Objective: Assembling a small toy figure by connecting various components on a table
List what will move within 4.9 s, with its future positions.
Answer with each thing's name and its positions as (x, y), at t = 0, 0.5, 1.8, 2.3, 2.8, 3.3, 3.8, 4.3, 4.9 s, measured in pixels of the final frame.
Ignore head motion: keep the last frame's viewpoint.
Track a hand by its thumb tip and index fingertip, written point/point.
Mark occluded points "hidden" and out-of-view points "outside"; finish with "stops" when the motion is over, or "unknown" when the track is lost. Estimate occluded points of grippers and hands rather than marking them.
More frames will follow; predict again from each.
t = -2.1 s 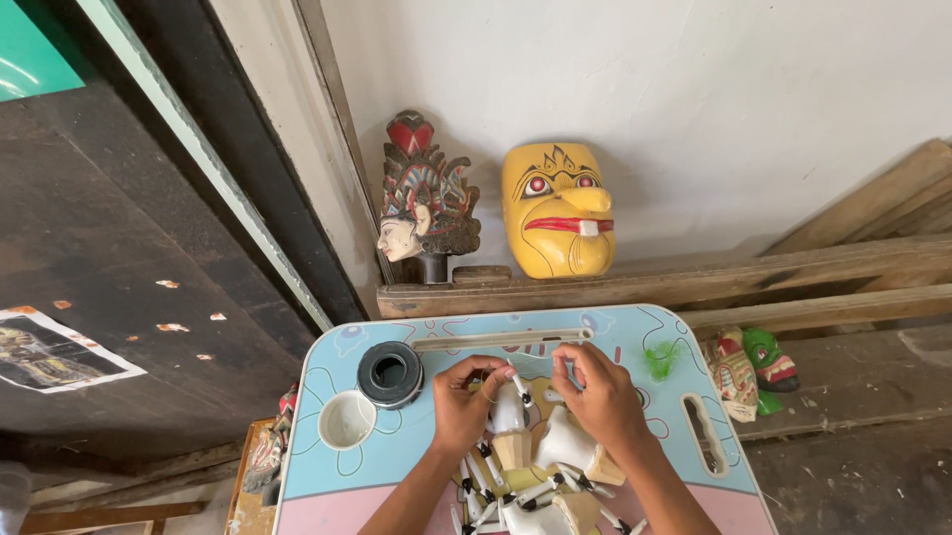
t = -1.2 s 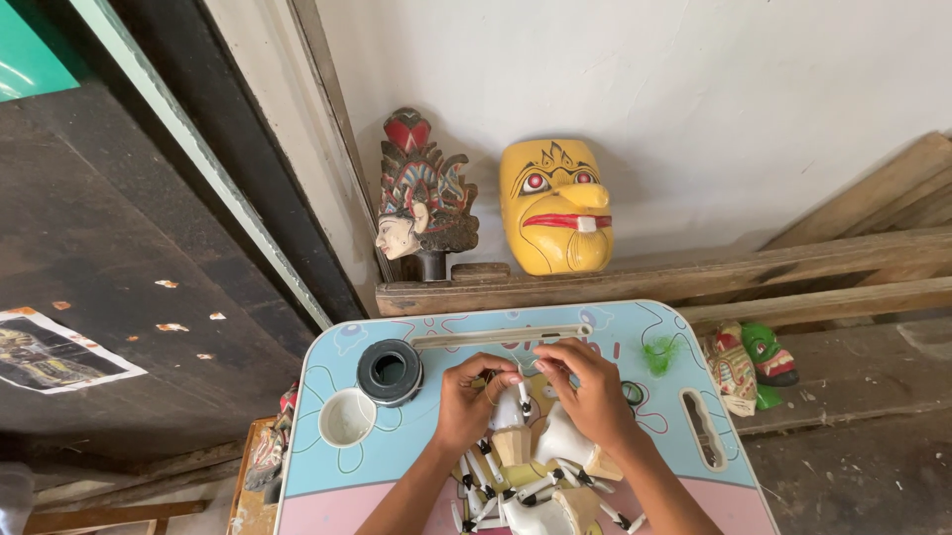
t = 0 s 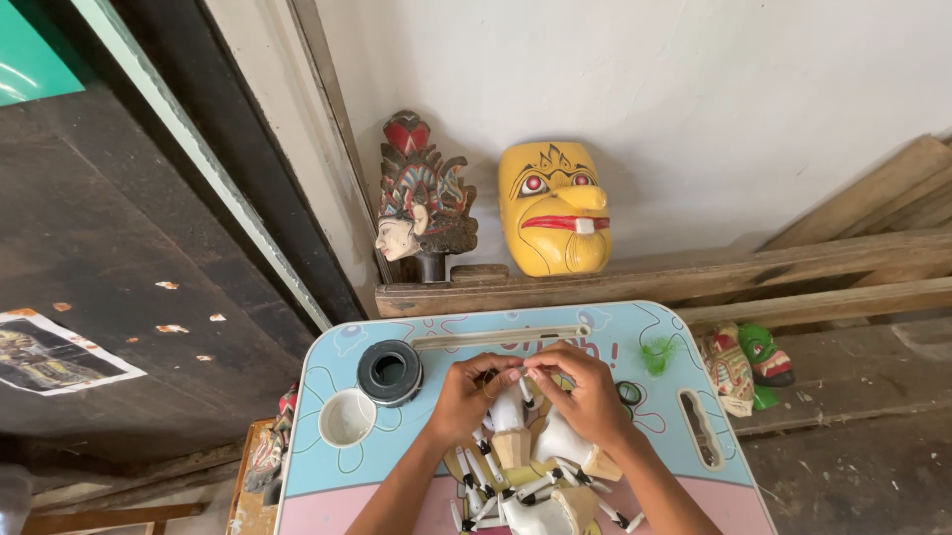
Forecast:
white puppet arm with black band: (525, 391) (528, 389) (487, 423) (488, 423) (488, 423) hidden hidden hidden hidden
thin white string: hidden hidden (549, 371) (527, 372) (523, 374) hidden hidden hidden hidden
left hand: (519, 372)/(525, 365) (521, 376)/(530, 370) (512, 370)/(516, 375) (517, 375)/(521, 371) (514, 374)/(517, 370) (527, 387)/(529, 390) (529, 388)/(533, 386) (531, 389)/(533, 388) (526, 382)/(530, 383)

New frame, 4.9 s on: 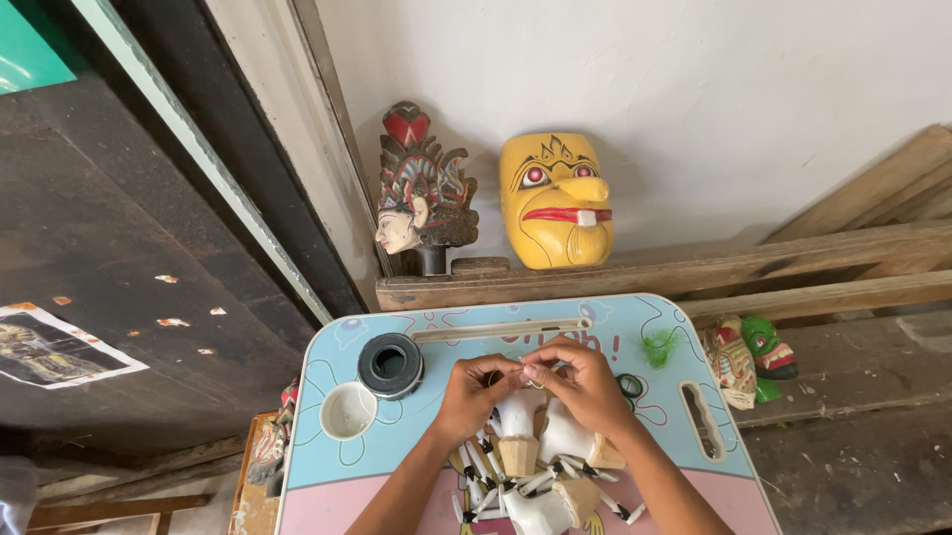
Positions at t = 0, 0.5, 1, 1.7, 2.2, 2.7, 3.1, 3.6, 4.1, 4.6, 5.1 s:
left hand: (527, 374)/(530, 376) (529, 378)/(534, 377) (522, 369)/(526, 361) (527, 366)/(525, 353) (528, 365)/(529, 361) (526, 363)/(528, 365) (527, 365)/(529, 364) (529, 362)/(532, 362) stops

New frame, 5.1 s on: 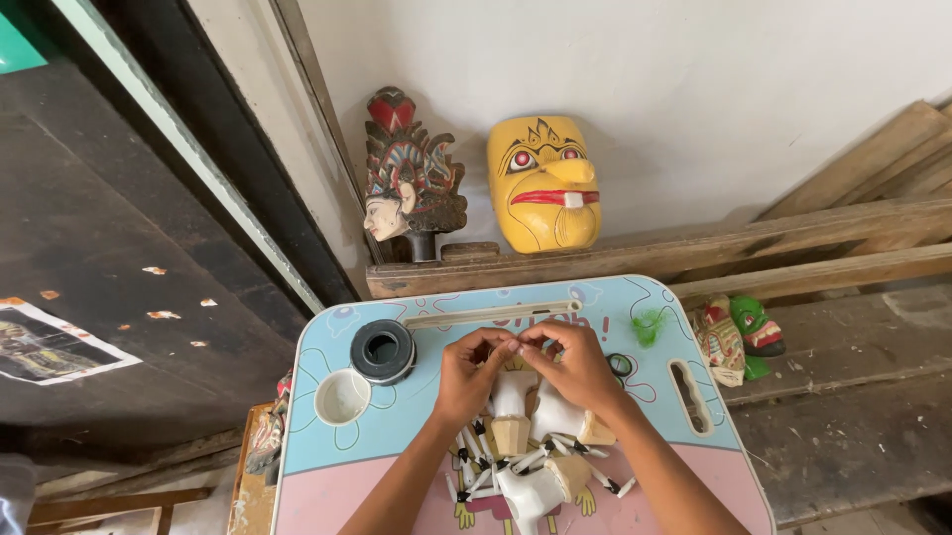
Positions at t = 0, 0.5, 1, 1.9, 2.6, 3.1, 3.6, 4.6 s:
left hand: (517, 341)/(517, 338) (514, 319)/(515, 319) (514, 325)/(515, 324) (520, 332)/(516, 321) (522, 331)/(520, 330) (529, 342)/(523, 339) (526, 359)/(520, 357) (523, 357)/(521, 351)
right hand: (520, 345)/(513, 341) (524, 326)/(514, 320) (524, 329)/(516, 318) (526, 328)/(523, 325) (529, 330)/(525, 327) (532, 341)/(528, 335) (533, 357)/(528, 354) (531, 353)/(528, 348)

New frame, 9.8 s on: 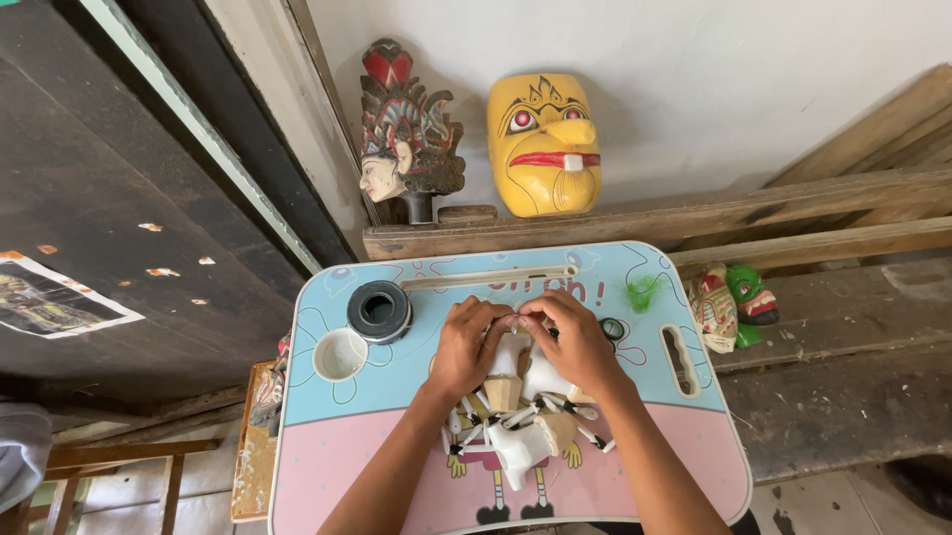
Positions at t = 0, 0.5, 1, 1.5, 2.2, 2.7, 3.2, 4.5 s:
left hand: (513, 316)/(514, 322) (509, 315)/(510, 319) (507, 314)/(508, 315) (508, 316)/(511, 317) (496, 308)/(497, 311) (509, 320)/(512, 322) (507, 318)/(509, 326) (506, 317)/(507, 304)

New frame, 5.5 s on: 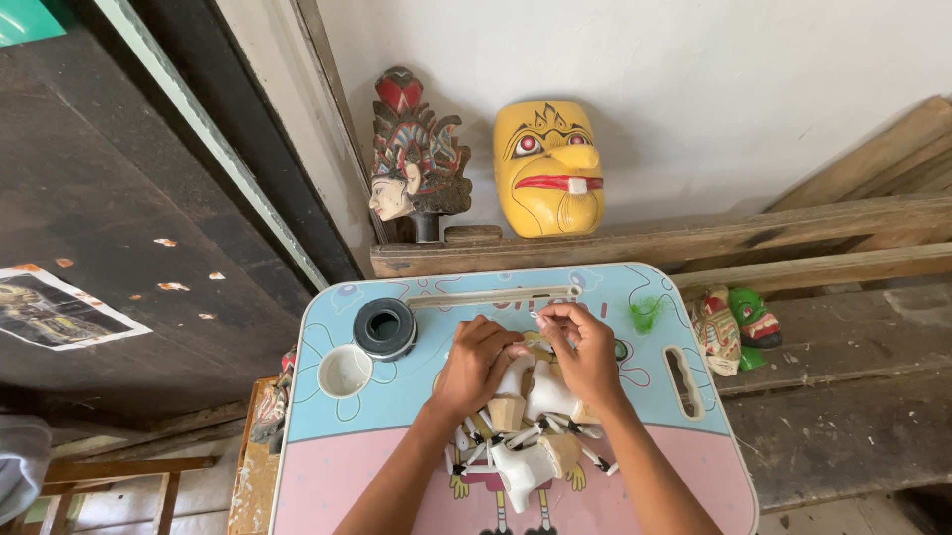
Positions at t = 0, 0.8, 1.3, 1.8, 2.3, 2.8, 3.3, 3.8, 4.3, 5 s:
thin white string: (535, 318) (538, 310) (533, 307) (554, 303) (532, 324) hidden hidden hidden hidden hidden
left hand: (529, 348)/(523, 342) (521, 340)/(519, 334) (521, 336)/(519, 330) (515, 333)/(516, 334) (522, 337)/(524, 335) (523, 339)/(521, 326) (513, 330)/(516, 325) (489, 324)/(508, 319) (521, 336)/(521, 337) (525, 337)/(523, 336)
right hand: (543, 320)/(539, 316) (542, 322)/(545, 312) (540, 322)/(543, 312) (553, 315)/(558, 302) (534, 330)/(532, 320) (528, 338)/(522, 328) (526, 339)/(526, 332) (526, 338)/(526, 331) (523, 340)/(526, 334) (525, 348)/(520, 328)

